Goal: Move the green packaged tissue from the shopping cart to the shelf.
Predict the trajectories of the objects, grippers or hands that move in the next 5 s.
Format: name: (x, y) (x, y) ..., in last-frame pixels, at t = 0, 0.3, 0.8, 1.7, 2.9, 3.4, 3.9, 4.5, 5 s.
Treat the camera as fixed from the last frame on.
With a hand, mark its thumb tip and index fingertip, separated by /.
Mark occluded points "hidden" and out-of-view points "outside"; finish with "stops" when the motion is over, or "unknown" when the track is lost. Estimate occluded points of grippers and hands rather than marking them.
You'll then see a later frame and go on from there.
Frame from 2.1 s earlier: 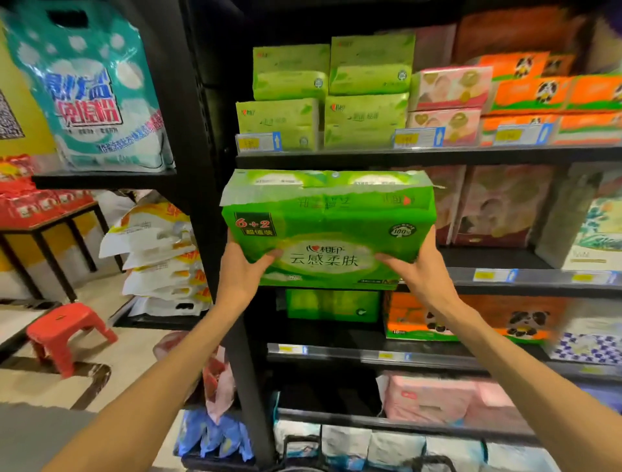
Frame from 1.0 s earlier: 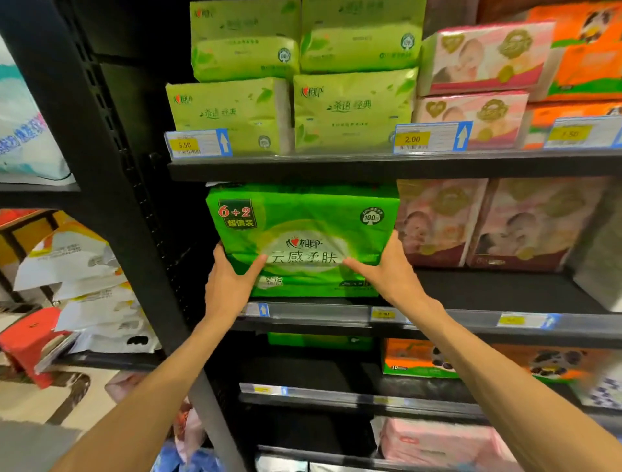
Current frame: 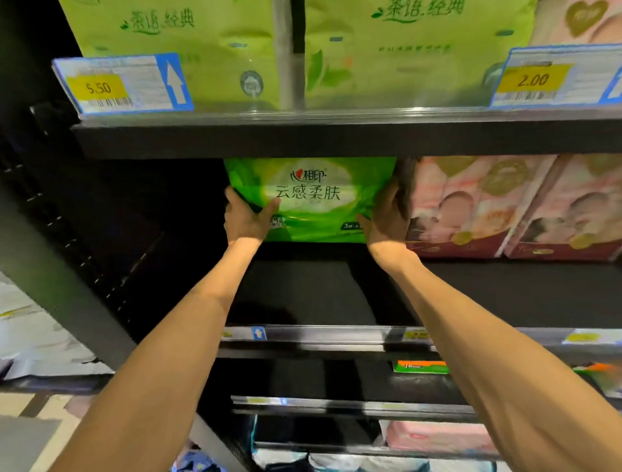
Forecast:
left hand: (279, 199)/(234, 189) (280, 190)/(245, 182) (286, 197)/(229, 186) (338, 364)/(316, 299) outside outside outside outside outside
right hand: (360, 215)/(397, 181) (354, 208)/(390, 173) (352, 207)/(392, 177) (385, 381)/(405, 292) outside outside outside outside outside

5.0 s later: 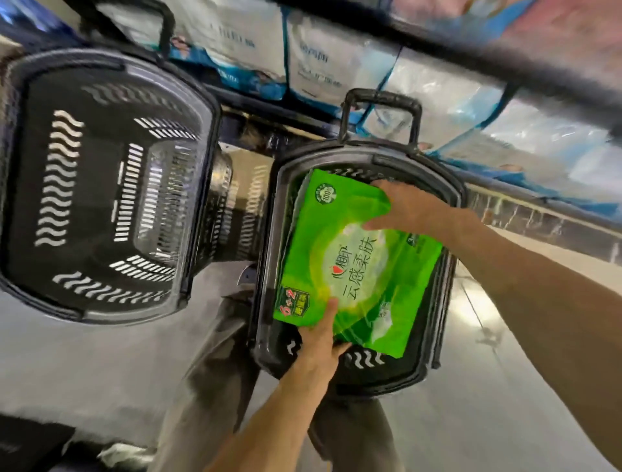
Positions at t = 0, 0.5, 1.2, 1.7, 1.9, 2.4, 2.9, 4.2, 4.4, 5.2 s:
green 6+2 tissue pack: (356, 265) (350, 310) hidden hidden hidden hidden hidden hidden hidden hidden
left hand: (340, 295)/(319, 303) (295, 352)/(263, 334) unknown
right hand: (360, 229)/(372, 185) (401, 264)/(442, 175) unknown

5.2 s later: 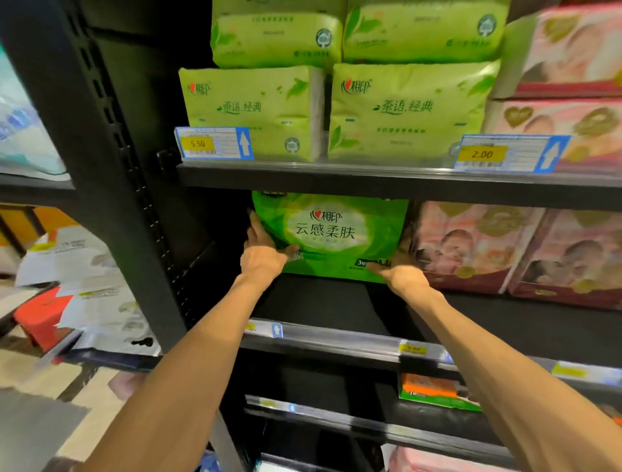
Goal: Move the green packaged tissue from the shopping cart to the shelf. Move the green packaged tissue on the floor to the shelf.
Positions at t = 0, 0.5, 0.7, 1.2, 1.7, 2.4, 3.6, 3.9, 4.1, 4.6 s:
left hand: (298, 249)/(250, 211) (270, 347)/(253, 297) (189, 443)/(177, 373) outside unknown
right hand: (368, 266)/(393, 273) (338, 351)/(360, 286) (280, 442)/(297, 350) outside unknown

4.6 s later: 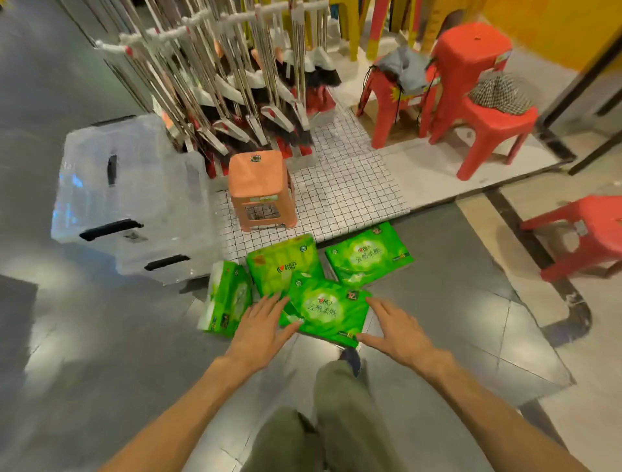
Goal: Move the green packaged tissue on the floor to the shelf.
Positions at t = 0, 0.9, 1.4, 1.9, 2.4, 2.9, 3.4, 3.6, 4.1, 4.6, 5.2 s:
wide green 12-count tissue pack: (326, 308) (326, 305) (324, 312) (334, 301) (357, 270) (448, 277) outside outside hidden hidden hidden
left hand: (297, 320)/(284, 295) (300, 300)/(286, 285) (302, 303)/(286, 289) (311, 286)/(294, 272) (327, 248)/(309, 225) (409, 235)/(398, 186) outside outside unknown
right hand: (356, 334)/(368, 294) (345, 310)/(364, 300) (346, 309)/(358, 309) (357, 302)/(372, 301) (394, 285)/(422, 281) (506, 337)/(575, 350) outside unknown

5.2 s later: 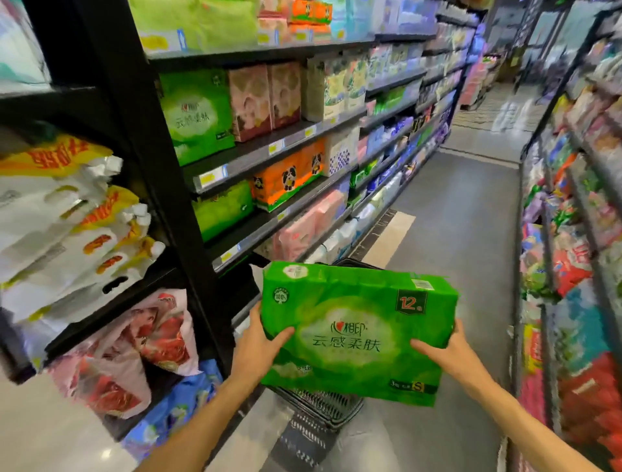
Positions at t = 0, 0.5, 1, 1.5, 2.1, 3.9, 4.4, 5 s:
wide green 12-count tissue pack: (352, 333) (303, 257) (284, 238) (285, 254) (275, 259) (242, 259) (243, 259) (253, 257)
left hand: (294, 326)/(263, 299) (263, 287)/(226, 281) (256, 281)/(226, 286) (265, 288)/(243, 301) (248, 293)/(225, 300) (229, 281)/(202, 285) (229, 282)/(202, 282) (248, 291)/(233, 284)
right hand: (410, 350)/(437, 320) (343, 272)/(351, 250) (314, 251)/(313, 239) (303, 265)/(298, 253) (288, 262)/(290, 259) unknown

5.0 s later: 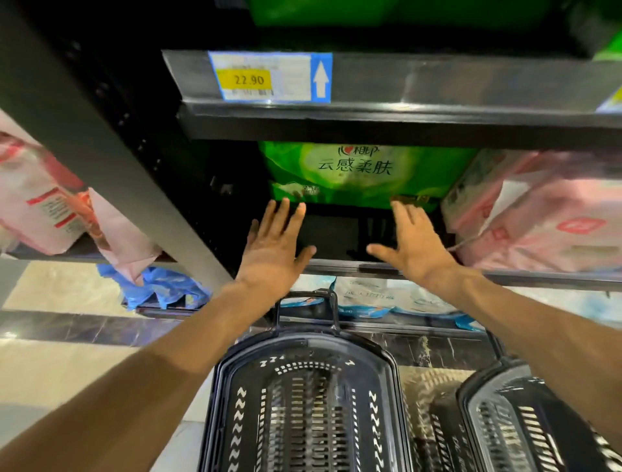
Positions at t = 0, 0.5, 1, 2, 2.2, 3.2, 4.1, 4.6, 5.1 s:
left hand: (312, 242)/(300, 199) (198, 394)/(186, 320) unknown
right hand: (367, 248)/(396, 206) (312, 360)/(309, 234) unknown

